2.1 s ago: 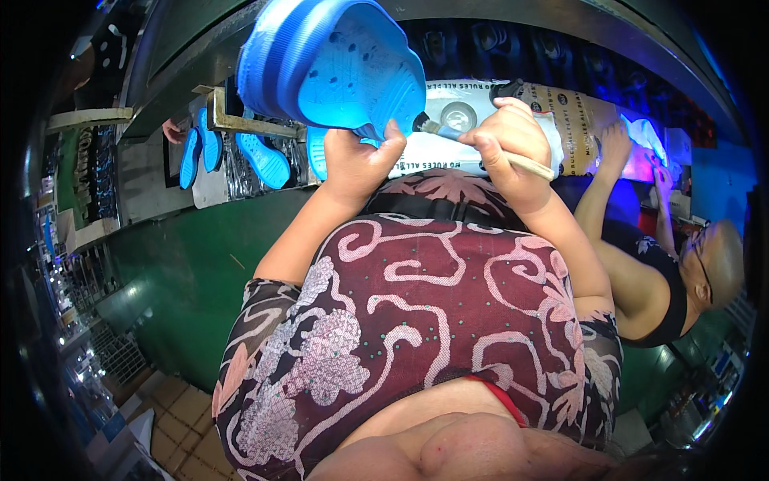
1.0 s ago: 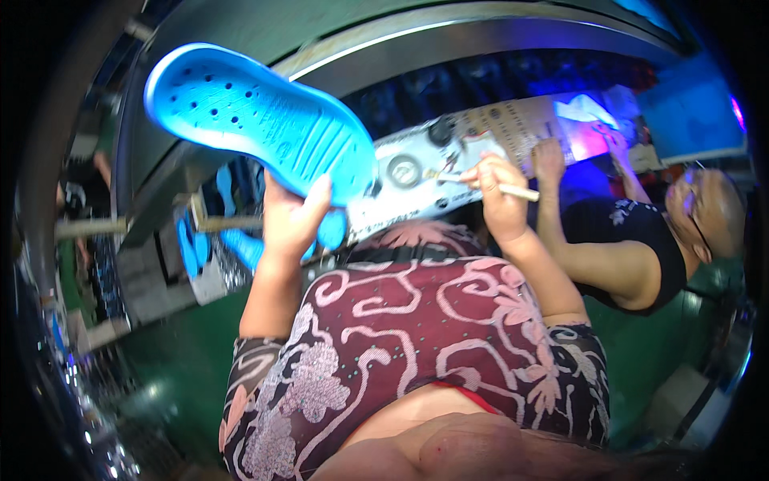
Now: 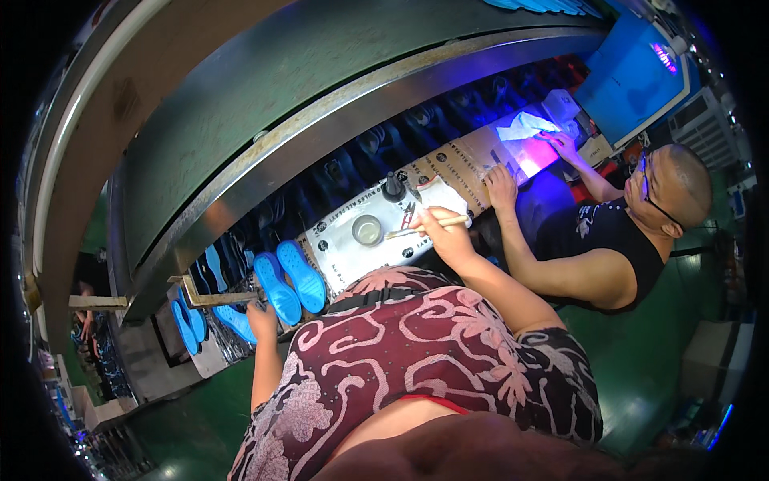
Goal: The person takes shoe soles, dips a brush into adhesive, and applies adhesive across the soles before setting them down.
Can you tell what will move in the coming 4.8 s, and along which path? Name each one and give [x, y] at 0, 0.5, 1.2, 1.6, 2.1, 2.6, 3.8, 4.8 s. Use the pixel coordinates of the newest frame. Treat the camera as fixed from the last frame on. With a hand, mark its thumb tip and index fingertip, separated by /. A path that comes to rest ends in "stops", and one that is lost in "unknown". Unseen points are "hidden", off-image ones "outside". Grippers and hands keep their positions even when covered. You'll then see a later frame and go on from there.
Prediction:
wooden-handled glue brush: [427, 227] [426, 231] [421, 224] [381, 254] [375, 252] [379, 248] [420, 226] [445, 230]
blue shoe sole: [276, 287] [293, 281] [266, 281] [276, 231] [284, 223] [279, 226] [282, 204] hidden
left hand: [270, 302]/[259, 297] [297, 299]/[291, 303] [307, 300]/[290, 289] [317, 273]/[295, 257] [319, 269]/[298, 251] [320, 267]/[298, 252] [312, 258]/[290, 241] [298, 282]/[304, 288]
right hand: [422, 214]/[416, 227] [420, 216]/[416, 230] [418, 206]/[411, 222] [368, 247]/[372, 254] [365, 246]/[373, 252] [365, 252]/[371, 252] [411, 217]/[408, 227] [436, 210]/[426, 223]

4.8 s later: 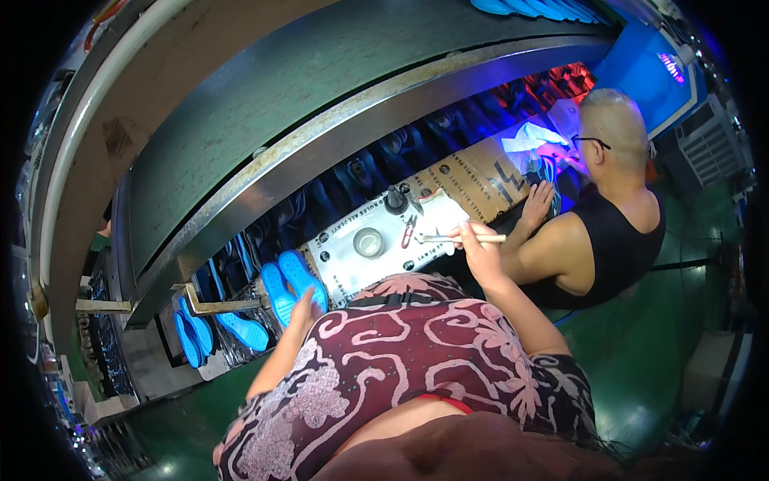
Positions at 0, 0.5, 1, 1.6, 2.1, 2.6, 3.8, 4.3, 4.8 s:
wooden-handled glue brush: [461, 238] [421, 236] [395, 233] [366, 252] [359, 262] [357, 262] [360, 249] [409, 226] [455, 240]
blue shoe sole: [302, 279] [275, 283] [200, 315] [215, 274] [217, 271] [213, 274] [233, 266] [215, 241] [408, 17]
left hand: [306, 288]/[312, 294] [300, 298]/[303, 297] [289, 300]/[276, 292] [303, 275]/[285, 262] [297, 272]/[282, 259] [297, 269]/[279, 259] [300, 269]/[278, 258] [289, 266]/[264, 249] [364, 44]/[380, 55]
right hand: [452, 219]/[442, 232] [425, 220]/[418, 231] [389, 216]/[386, 231] [351, 247]/[355, 255] [344, 260]/[353, 263] [341, 260]/[348, 262] [345, 244]/[349, 252] [404, 214]/[401, 224] [453, 223]/[443, 236]

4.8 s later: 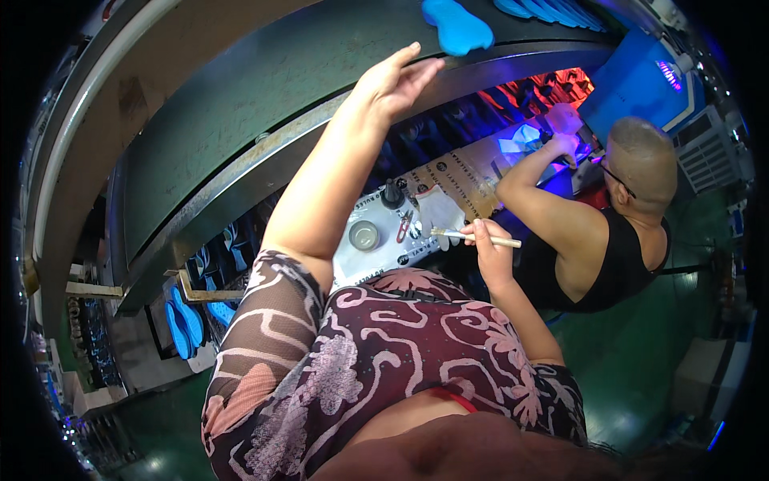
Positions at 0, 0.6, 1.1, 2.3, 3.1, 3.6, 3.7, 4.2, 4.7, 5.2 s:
wooden-handled glue brush: [476, 237] [455, 231] [430, 214] [401, 221] [407, 216] [432, 217] [430, 229] [421, 239] [411, 247] [407, 252]
blue shoe sole: [287, 290] [287, 290] [295, 278] [286, 282] [275, 293] [292, 240] [297, 234] stops
left hand: [414, 45]/[422, 56] [275, 313]/[278, 315] [292, 302]/[297, 304] [314, 297]/[298, 287] [306, 303]/[288, 295] [332, 255]/[314, 243] [340, 251]/[322, 238] [340, 252]/[324, 238] [342, 253]/[325, 241] [345, 256]/[329, 245]
right hand: [476, 221]/[465, 232] [451, 218]/[441, 226] [422, 209]/[421, 214] [396, 222]/[396, 220] [403, 215]/[403, 215] [444, 196]/[428, 209] [436, 212]/[421, 223] [414, 228]/[407, 235] [399, 243]/[401, 245] [393, 247]/[397, 250]

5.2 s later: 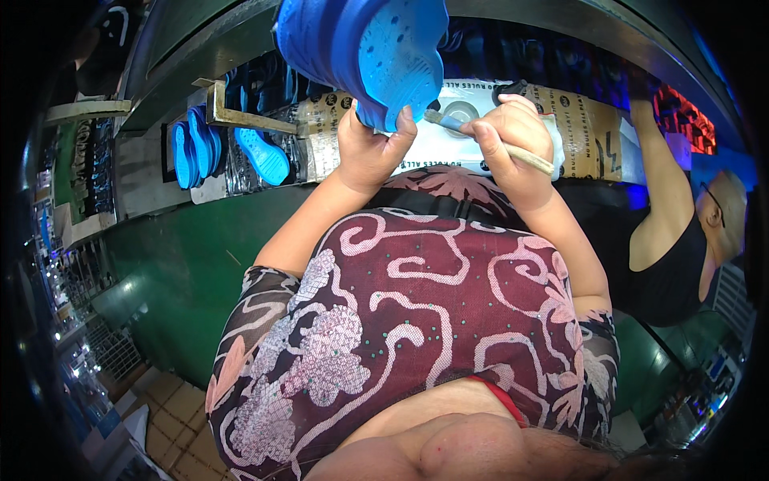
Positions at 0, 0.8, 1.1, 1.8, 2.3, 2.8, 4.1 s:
wooden-handled glue brush: [488, 141] [548, 138] [554, 139] [541, 124] [561, 164] [540, 147] [487, 106]
blue shoe sole: [367, 54] [361, 53] [341, 74] [337, 135] hidden hidden hidden
blue shoe sole: [262, 155] [262, 155] [262, 155] [262, 155] [262, 155] [262, 155] [237, 163]
left hand: [410, 113]/[396, 91] [401, 108]/[380, 76] [365, 119]/[345, 83] [329, 157]/[349, 155] outside [311, 139]/[314, 141] [284, 195]/[267, 181]
right hand: [476, 126]/[477, 133] [561, 116]/[538, 123] [577, 123]/[552, 126] [557, 105]/[538, 113] [577, 149]/[554, 153] [559, 132]/[540, 141] [499, 77]/[480, 95]

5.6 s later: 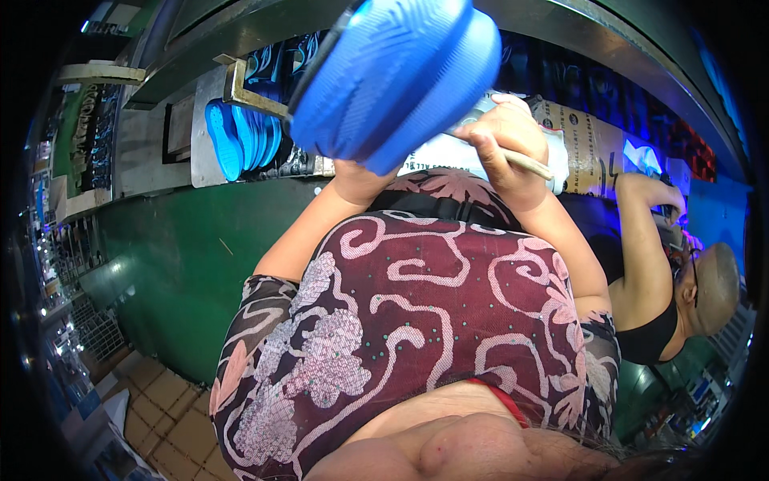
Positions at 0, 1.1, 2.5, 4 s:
wooden-handled glue brush: [490, 148] [553, 183] [336, 133] [509, 176]
blue shoe sole: [394, 78] [602, 59] hidden hidden
stack of blue shoe soles: [244, 137] [244, 137] [246, 160] [456, 158]
blue shoe sole: hidden hidden [239, 145] [409, 115]
left hand: [406, 127]/[398, 103] [516, 110]/[521, 77] [228, 169]/[204, 174] [395, 119]/[349, 133]
right hand: [468, 134]/[473, 141] [564, 169]/[545, 175] [319, 159]/[331, 112] [469, 152]/[473, 143]

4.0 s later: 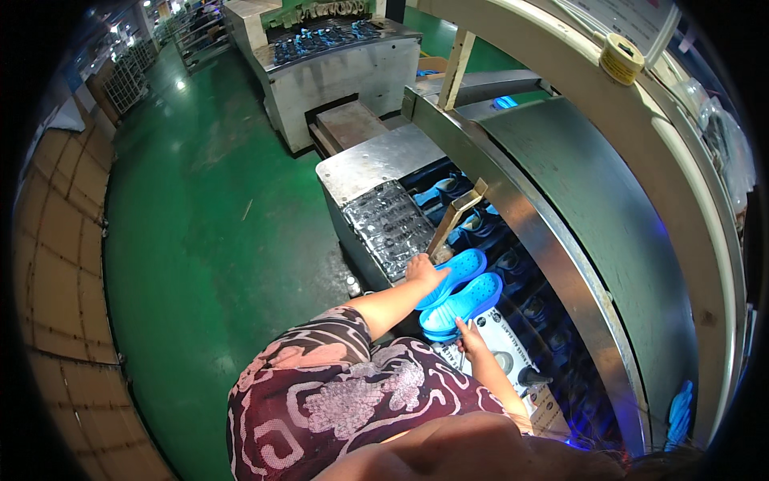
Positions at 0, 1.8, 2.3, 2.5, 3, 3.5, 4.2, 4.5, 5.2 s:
wooden-handled glue brush: [461, 351] [512, 374] [530, 389] [535, 391] [532, 382] [524, 374] [533, 389] [548, 400] [530, 440]
stack of blue shoe soles: [459, 296] [477, 286] stops
blue shoe sole: [451, 278] [464, 309] [526, 281] [551, 288] [554, 294] [551, 289] [547, 327] [581, 264] [701, 388]
left hand: [445, 272]/[421, 257] [416, 314]/[421, 306] [482, 318]/[488, 293] [499, 324]/[510, 297] [498, 327]/[517, 303] [499, 325]/[513, 304] [504, 329]/[527, 315] [519, 316]/[534, 287] [647, 346]/[636, 367]
right hand: [457, 318]/[460, 321] [515, 369]/[512, 371] [542, 388]/[530, 383] [547, 389]/[534, 384] [536, 375]/[527, 375] [527, 367]/[522, 366] [527, 359]/[526, 363] [556, 390]/[546, 391] [544, 436]/[531, 430]

